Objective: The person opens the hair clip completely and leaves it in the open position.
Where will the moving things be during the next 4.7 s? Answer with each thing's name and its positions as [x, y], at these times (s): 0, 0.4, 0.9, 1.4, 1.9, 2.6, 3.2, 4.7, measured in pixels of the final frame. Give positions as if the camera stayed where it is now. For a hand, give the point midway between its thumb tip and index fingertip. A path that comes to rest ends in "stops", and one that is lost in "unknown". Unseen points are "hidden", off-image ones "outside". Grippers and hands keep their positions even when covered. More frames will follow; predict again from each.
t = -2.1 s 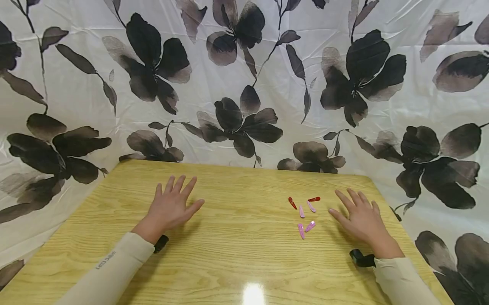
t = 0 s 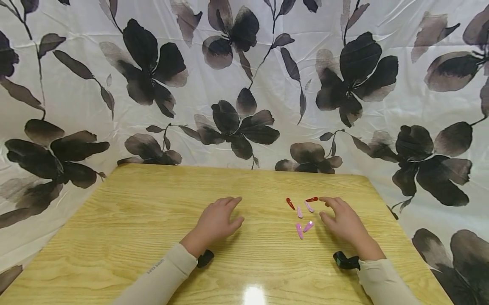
left hand: [236, 207] [243, 211] [251, 215] [259, 219] [267, 223] [279, 225] [288, 225] [299, 227]
right hand: [312, 205] [308, 205] [302, 207] [299, 212] [300, 215] [303, 218] [303, 219] [301, 222]

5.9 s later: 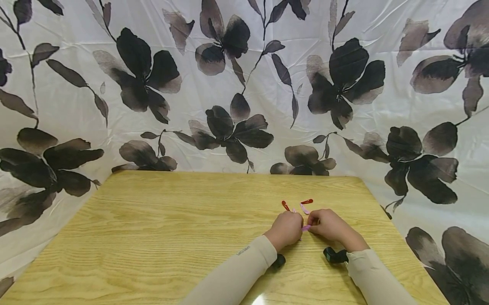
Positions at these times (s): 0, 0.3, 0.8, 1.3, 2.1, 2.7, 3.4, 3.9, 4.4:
purple snap hair clip: [306, 228] [306, 228] [304, 222] [300, 218] [285, 207] [272, 200] [258, 194] [250, 197] [245, 200]
left hand: [291, 230] [292, 230] [291, 222] [285, 216] [272, 205] [261, 198] [246, 193] [238, 197] [234, 198]
right hand: [300, 226] [301, 226] [301, 221] [296, 216] [280, 208] [269, 200] [255, 194] [248, 198] [243, 200]

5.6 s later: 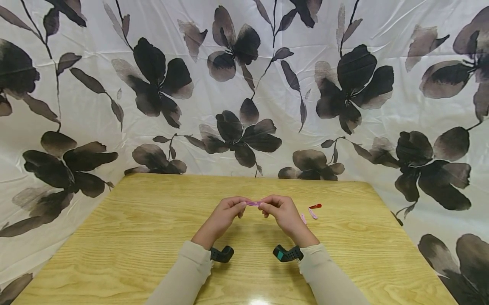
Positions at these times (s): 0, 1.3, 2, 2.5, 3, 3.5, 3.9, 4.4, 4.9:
purple snap hair clip: [253, 203] [253, 204] [254, 205] [254, 208] [251, 213] [248, 218] [247, 223] [246, 228] [246, 229]
left hand: [243, 202] [244, 203] [244, 203] [242, 207] [239, 213] [236, 217] [235, 221] [233, 224] [233, 227]
right hand: [252, 204] [253, 204] [253, 203] [252, 205] [249, 209] [245, 215] [244, 219] [244, 224] [243, 227]

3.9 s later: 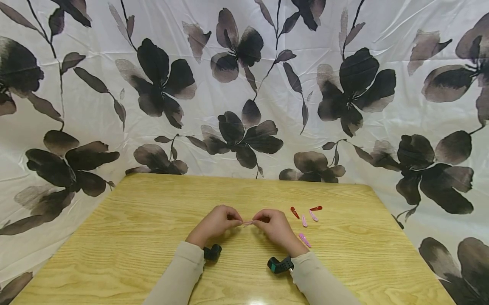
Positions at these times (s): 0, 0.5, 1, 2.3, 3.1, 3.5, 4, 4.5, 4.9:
left hand: [236, 221] [234, 225] [234, 228] [234, 229] [245, 223] [255, 220] [264, 221] [272, 223] [278, 224]
right hand: [245, 220] [245, 226] [244, 228] [245, 228] [254, 223] [266, 222] [277, 222] [286, 224] [293, 228]

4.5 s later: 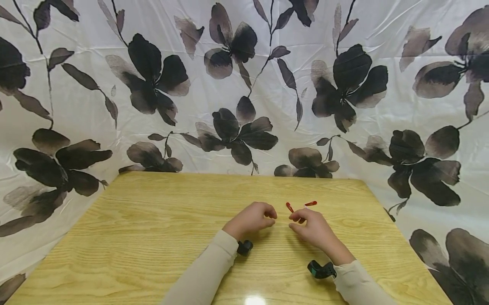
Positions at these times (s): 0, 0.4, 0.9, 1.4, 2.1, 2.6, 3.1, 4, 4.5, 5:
purple snap hair clip: [299, 234] [299, 234] [299, 234] [299, 234] [300, 234] [301, 235] [299, 235] [297, 230] [295, 224] [291, 221]
left hand: [268, 219] [273, 220] [279, 221] [285, 223] [289, 227] [289, 229] [287, 230] [283, 227] [281, 221] [278, 219]
right hand: [281, 220] [289, 223] [293, 227] [296, 233] [297, 238] [296, 238] [297, 239] [295, 232] [292, 226] [289, 221]

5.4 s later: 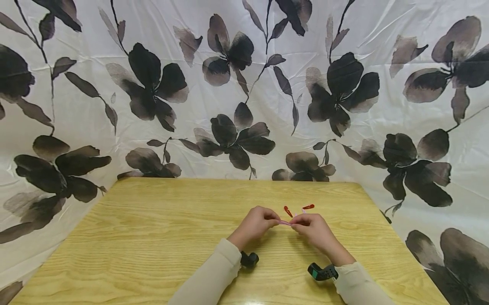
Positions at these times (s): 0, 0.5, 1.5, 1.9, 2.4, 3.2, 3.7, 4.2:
purple snap hair clip: [285, 223] [277, 221] [260, 215] [257, 212] [254, 211] stops
left hand: [273, 221] [265, 219] [249, 214] [245, 212] stops
right hand: [283, 223] [275, 220] [258, 215] [255, 213] stops

